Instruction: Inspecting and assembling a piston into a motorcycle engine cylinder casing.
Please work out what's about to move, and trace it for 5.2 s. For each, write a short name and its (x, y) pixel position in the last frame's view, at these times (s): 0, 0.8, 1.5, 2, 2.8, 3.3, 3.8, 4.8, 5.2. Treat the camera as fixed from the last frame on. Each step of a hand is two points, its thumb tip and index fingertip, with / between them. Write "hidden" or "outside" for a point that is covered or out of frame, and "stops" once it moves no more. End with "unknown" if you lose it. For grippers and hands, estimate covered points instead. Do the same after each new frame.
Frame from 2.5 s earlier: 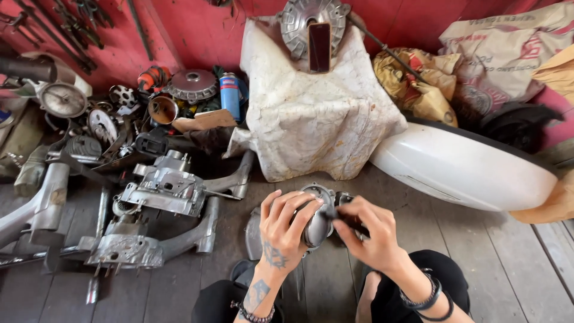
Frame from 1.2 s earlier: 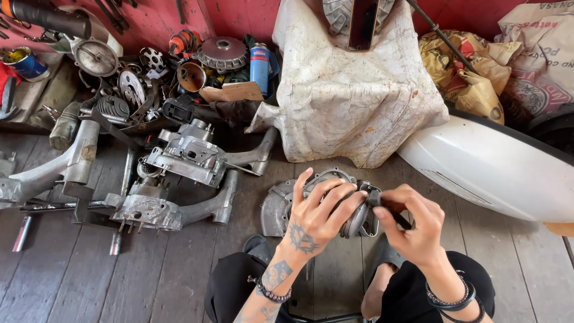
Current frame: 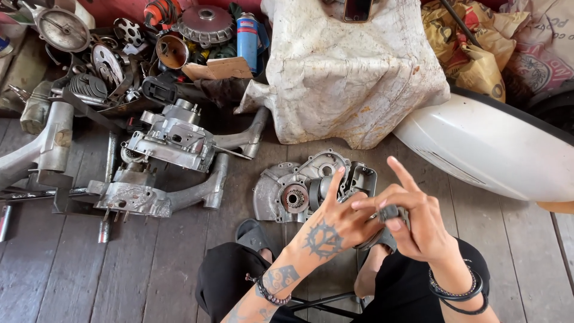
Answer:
silver metal piston: (366, 235) (365, 232) (347, 203) (348, 202) (348, 203) (343, 205) (341, 200) (337, 196) (339, 195)
dark grey sandpaper strip: (390, 213) (414, 187) (377, 219) (389, 191) (395, 197) (384, 199) (379, 195) (371, 200) (374, 195)
left hand: (376, 218)/(378, 218) (377, 205)/(372, 213) (343, 183)/(354, 179) (351, 188)/(358, 178) (360, 213)/(357, 182) (357, 214)/(354, 182) (351, 199)/(351, 176) (331, 192)/(343, 173) (336, 191)/(345, 172)
right hand: (386, 221)/(377, 204) (416, 196)/(410, 180) (356, 222)/(361, 212) (374, 187)/(374, 180) (381, 194)/(379, 188) (374, 200)/(377, 192) (370, 197)/(374, 189) (360, 201)/(363, 192) (363, 196)/(368, 187)

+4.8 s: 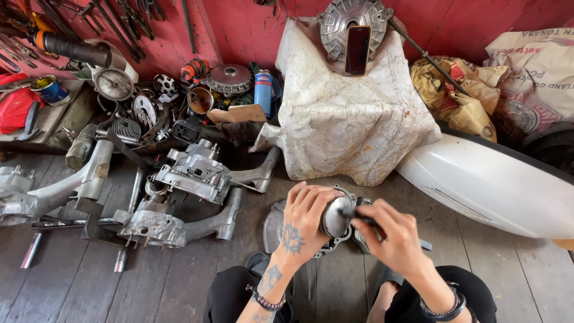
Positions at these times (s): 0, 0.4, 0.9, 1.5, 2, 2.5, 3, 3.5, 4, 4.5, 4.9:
dark grey sandpaper strip: (365, 220) (367, 216) (370, 212) (354, 230) (361, 220) (366, 216) (368, 210) (366, 217) (355, 227) (364, 219) (365, 216)
right hand: (355, 221)/(358, 213) (358, 216)/(362, 209) (358, 209)/(362, 202) (344, 233)/(349, 224) (351, 221)/(354, 213) (353, 216)/(358, 208) (356, 208)/(359, 201) (353, 217)/(357, 207) (344, 227)/(347, 219) (351, 218)/(355, 209) (352, 215)/(357, 207)

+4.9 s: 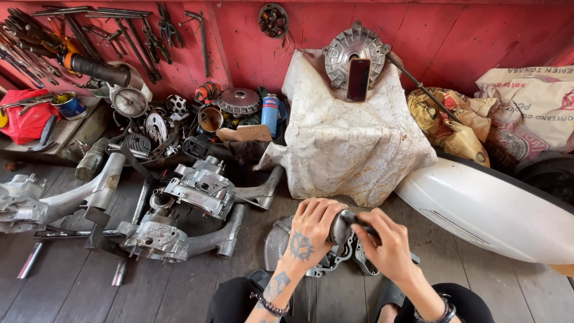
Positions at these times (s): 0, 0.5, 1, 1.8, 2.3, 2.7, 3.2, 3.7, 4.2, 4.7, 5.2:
silver metal piston: (340, 228) (340, 227) (338, 225) (338, 227) (332, 221) stops
dark grey sandpaper strip: (366, 227) (365, 229) (355, 239) (364, 225) (360, 235) (361, 231) (354, 240) (362, 224) (358, 223) (358, 228) (357, 240)
left hand: (336, 224)/(344, 207) (332, 224)/(345, 208) (336, 217)/(342, 206) (348, 229)/(342, 208) (348, 224)/(334, 202) (347, 225)/(338, 205) (348, 223)/(339, 204) (357, 231)/(338, 202) (357, 235)/(336, 205) (347, 233)/(335, 203) (346, 230)/(335, 203)
right hand: (354, 226)/(358, 219) (354, 228)/(358, 221) (346, 239)/(349, 234) (359, 228)/(361, 220) (351, 237)/(354, 231) (353, 231)/(357, 226) (342, 241)/(347, 233) (354, 221)/(357, 215) (349, 221)/(350, 214) (346, 226)/(349, 225) (344, 241)/(347, 233)

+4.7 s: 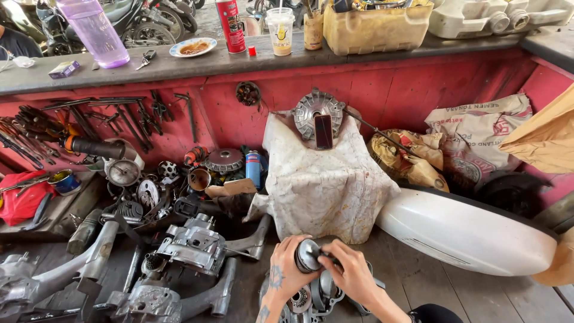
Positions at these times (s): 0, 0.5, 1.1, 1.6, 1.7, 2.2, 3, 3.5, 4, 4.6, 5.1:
silver metal piston: (308, 256) (309, 256) (315, 260) (316, 257) (317, 257) (315, 257) (298, 256) (327, 250) (313, 284) (321, 277) (305, 253)
dark grey sandpaper strip: (331, 257) (332, 269) (343, 258) (334, 273) (338, 261) (339, 252) (344, 251) (351, 242) (325, 260) (334, 251) (342, 244)
left hand: (323, 264)/(310, 239) (321, 261)/(308, 237) (328, 269)/(316, 242) (322, 257)/(317, 238) (324, 257)/(318, 238) (319, 260)/(316, 238) (277, 241)/(300, 234) (294, 262)/(313, 227) (256, 250)/(287, 217) (342, 279)/(323, 243) (314, 247)/(303, 234)
right hand: (320, 257)/(324, 256) (320, 271)/(322, 264) (332, 260)/(336, 258) (326, 277)/(329, 266) (332, 265)/(333, 255) (333, 253)/(332, 249) (327, 261)/(327, 245) (338, 261)/(337, 235) (324, 284)/(308, 263) (346, 260)/(336, 259) (347, 245)/(339, 243)

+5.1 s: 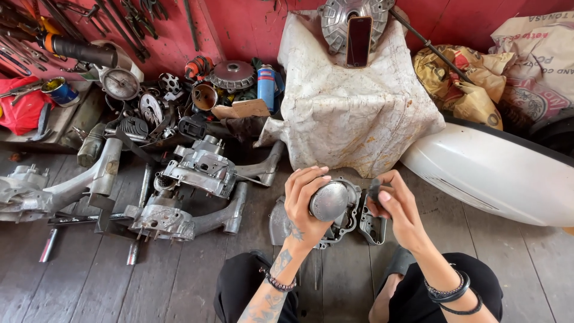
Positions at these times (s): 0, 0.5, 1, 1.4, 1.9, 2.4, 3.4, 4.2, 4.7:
silver metal piston: (329, 200) (327, 198) (333, 200) (334, 196) (336, 195) (335, 197) (336, 198) (344, 203) (341, 203)
dark grey sandpaper strip: (375, 191) (352, 216) (364, 195) (360, 203) (361, 204) (358, 209) (370, 193) (378, 191) (378, 188)
left hand: (340, 193)/(331, 178) (339, 188)/(332, 178) (345, 191)/(343, 182) (341, 188)/(341, 178) (348, 192)/(339, 176) (345, 189)/(342, 177) (346, 191)/(344, 180) stops
right hand: (382, 194)/(370, 188) (346, 218)/(347, 214) (364, 197)/(364, 188) (348, 211)/(352, 201) (350, 211)/(354, 203) (348, 217)/(353, 210) (363, 197)/(368, 191) (365, 196)/(371, 195) (366, 191)/(371, 190)

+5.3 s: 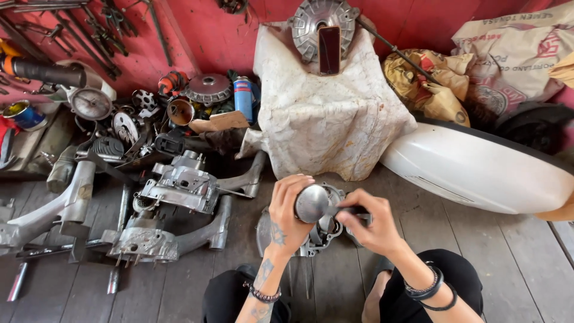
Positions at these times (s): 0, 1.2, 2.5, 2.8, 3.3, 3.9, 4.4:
silver metal piston: (311, 203) (290, 197) (307, 209) (308, 211) (303, 215) (327, 218) (337, 231)
dark grey sandpaper strip: (352, 210) (361, 194) (343, 204) (346, 201) (346, 206) (367, 224) (380, 230)
left hand: (323, 194)/(313, 182) (272, 180)/(290, 178) (316, 197)/(315, 186) (312, 204)/(323, 192) (283, 199)/(322, 192) (314, 243)/(315, 188) (330, 261)/(320, 212)
right hand: (338, 214)/(339, 209) (358, 193)/(355, 187) (330, 215)/(333, 201) (334, 215)/(338, 199) (336, 232)/(335, 198) (342, 246)/(334, 202) (359, 250)/(337, 209)

